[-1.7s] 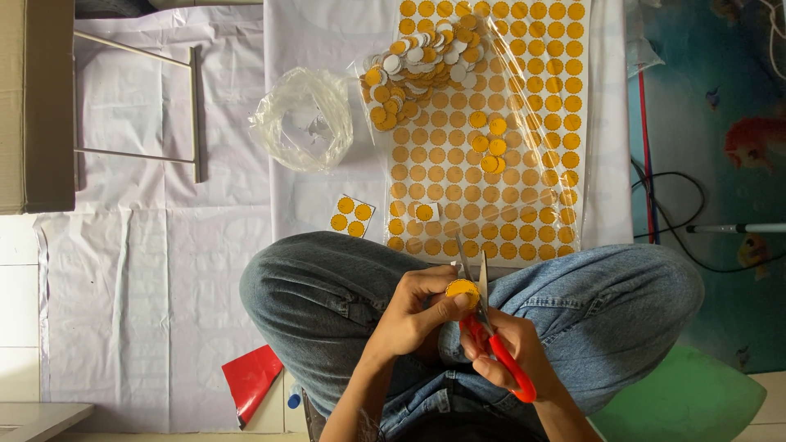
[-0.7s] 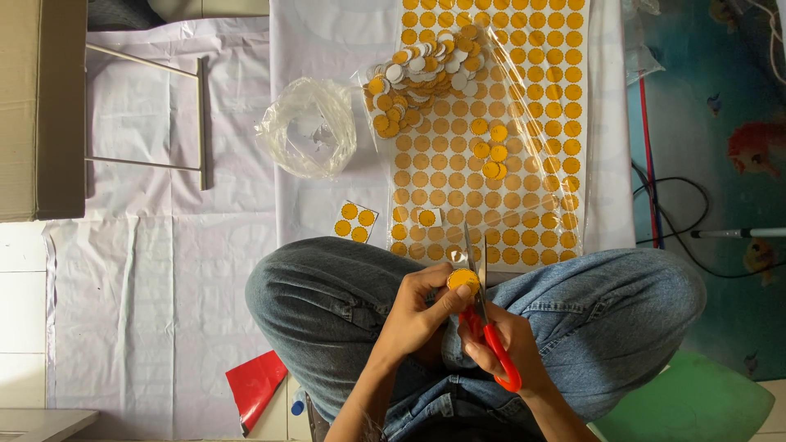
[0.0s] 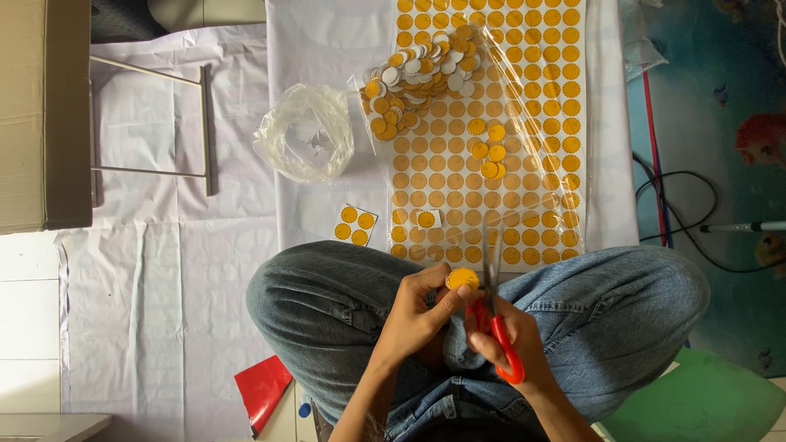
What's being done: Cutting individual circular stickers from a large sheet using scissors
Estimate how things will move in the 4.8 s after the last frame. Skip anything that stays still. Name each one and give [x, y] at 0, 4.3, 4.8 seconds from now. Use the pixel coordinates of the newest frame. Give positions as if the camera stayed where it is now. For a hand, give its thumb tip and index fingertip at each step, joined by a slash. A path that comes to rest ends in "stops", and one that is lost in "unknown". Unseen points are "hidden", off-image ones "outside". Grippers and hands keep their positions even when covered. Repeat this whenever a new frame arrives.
red-handled scissors: [490, 302] [440, 330] [499, 259]
round yellow sticker: [462, 281] [407, 363] [466, 292]
right hand: [470, 340]/[465, 320] [413, 360]/[421, 333] [475, 291]/[476, 265]

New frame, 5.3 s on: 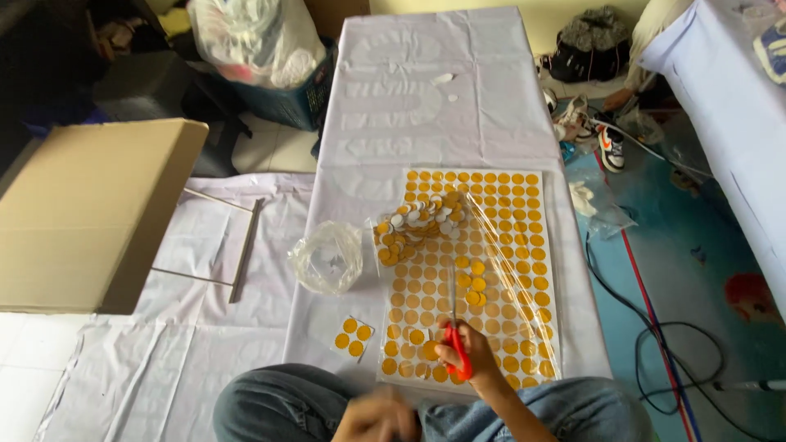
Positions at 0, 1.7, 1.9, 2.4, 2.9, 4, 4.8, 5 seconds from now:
red-handled scissors: [454, 327] [443, 327] [440, 324] [436, 328] [440, 328] [442, 348] [476, 391] [471, 396]
round yellow sticker: [432, 351] [428, 354] [426, 351] [422, 354] [424, 354] [416, 368] [430, 402] [428, 411]
right hand: [436, 348]/[437, 336] [433, 346]/[432, 333] [428, 350]/[434, 330] [426, 353]/[429, 332] [429, 352]/[431, 332] [423, 372]/[426, 353] [436, 414]/[449, 382] [431, 423]/[443, 391]

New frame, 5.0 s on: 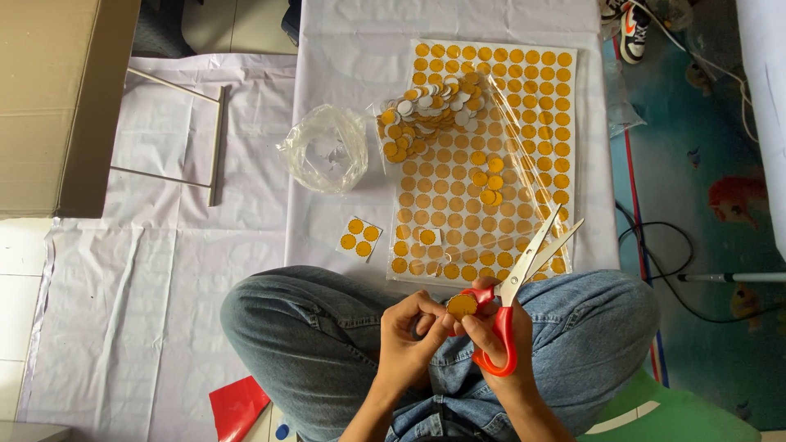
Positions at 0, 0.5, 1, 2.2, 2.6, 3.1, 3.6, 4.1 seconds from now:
red-handled scissors: [507, 292] [501, 285] [517, 246] [516, 192] [506, 183] [464, 185] [450, 244] [458, 280]
round yellow sticker: [462, 307] [467, 329] [489, 272] [498, 197] hidden hidden hidden hidden
yellow sticker on white square backing: [427, 237] [427, 237] [427, 237] [425, 237] [405, 242] [396, 253] [381, 260] [365, 274]
left hand: [453, 313]/[449, 327] [456, 334]/[451, 337] [399, 293]/[392, 284] [418, 246]/[417, 231] [406, 250]/[401, 242] [392, 256]/[386, 255] [378, 262]/[371, 263] [358, 272]/[359, 275]
right hand: [466, 318]/[474, 287] [470, 319]/[473, 288] [484, 261]/[500, 243] [488, 204]/[505, 189] [477, 196]/[494, 181] [447, 197]/[456, 183] [452, 251]/[455, 250] [476, 295]/[474, 283]

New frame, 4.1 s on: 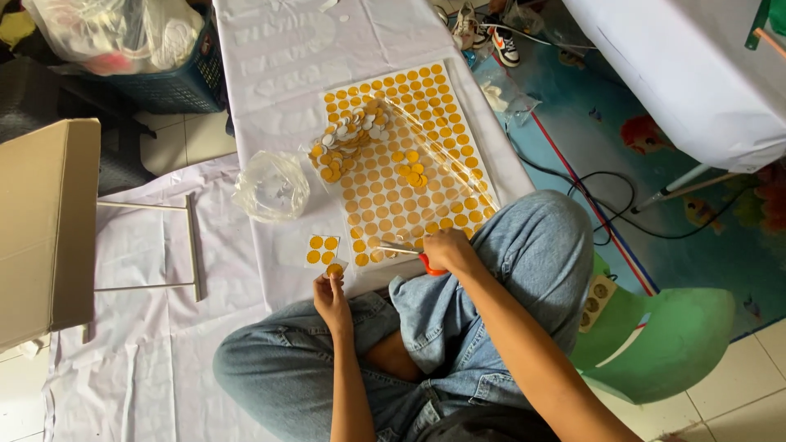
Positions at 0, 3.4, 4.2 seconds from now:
red-handled scissors: [419, 254] [359, 173] [375, 174]
yellow sticker on white square backing: [334, 270] [349, 196] [358, 192]
left hand: [330, 275]/[333, 279] outside [362, 200]/[375, 214]
right hand: [436, 259]/[434, 253] [355, 201]/[350, 179] [371, 201]/[364, 183]

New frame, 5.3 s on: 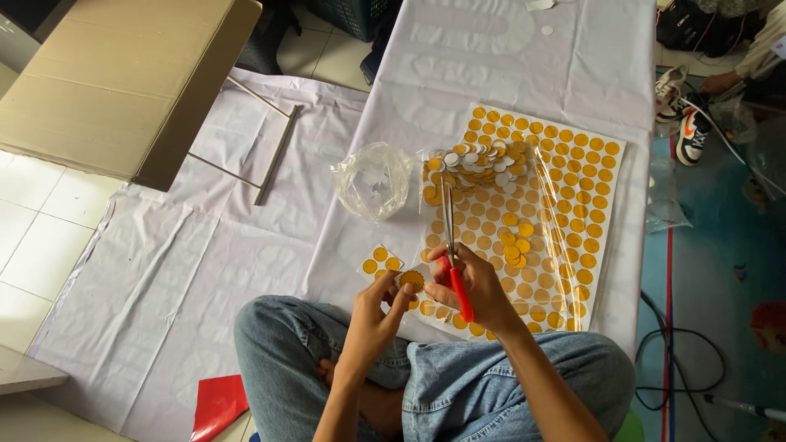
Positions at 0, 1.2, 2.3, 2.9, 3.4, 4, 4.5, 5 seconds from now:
red-handled scissors: [452, 255] [465, 276] [472, 281] stops
yellow sticker on white square backing: [411, 282] [451, 249] [453, 250] stops
left hand: [411, 285]/[409, 299] [451, 258]/[444, 263] [460, 258]/[454, 268] [460, 260]/[456, 264] [459, 262]/[454, 264] [458, 263]/[454, 264] [457, 263]/[453, 260] [456, 265]/[451, 259]
right hand: [427, 291]/[429, 263] [447, 330]/[442, 273] [462, 327]/[456, 289] [460, 326]/[458, 298] [454, 327]/[457, 299] [457, 326]/[463, 304] [458, 324]/[465, 302] [459, 320]/[466, 303]

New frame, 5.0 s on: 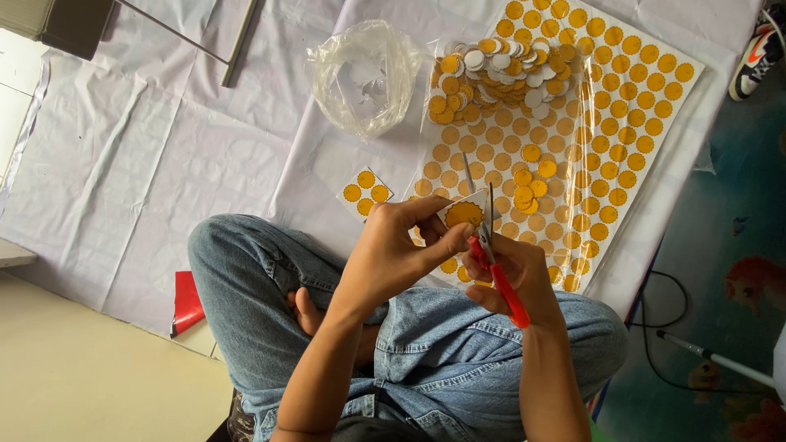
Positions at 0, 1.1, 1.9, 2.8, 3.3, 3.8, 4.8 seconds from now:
red-handled scissors: [485, 239] [486, 237] [489, 237] [497, 239] [496, 246] [500, 244] [508, 242]
yellow sticker on white square backing: [464, 216] [466, 214] [472, 212] [481, 215] [480, 220] [485, 220] [497, 220]
left hand: [466, 231]/[459, 217] [468, 231]/[462, 220] [472, 229]/[470, 220] [479, 227]/[470, 229] [488, 233]/[481, 234] [494, 236]/[487, 239] [505, 240]/[498, 242]
right hand: [456, 291]/[468, 269] [456, 289]/[469, 269] [455, 284]/[469, 265] [462, 285]/[477, 262] [461, 289]/[475, 268] [458, 285]/[473, 268] [463, 277]/[479, 267]

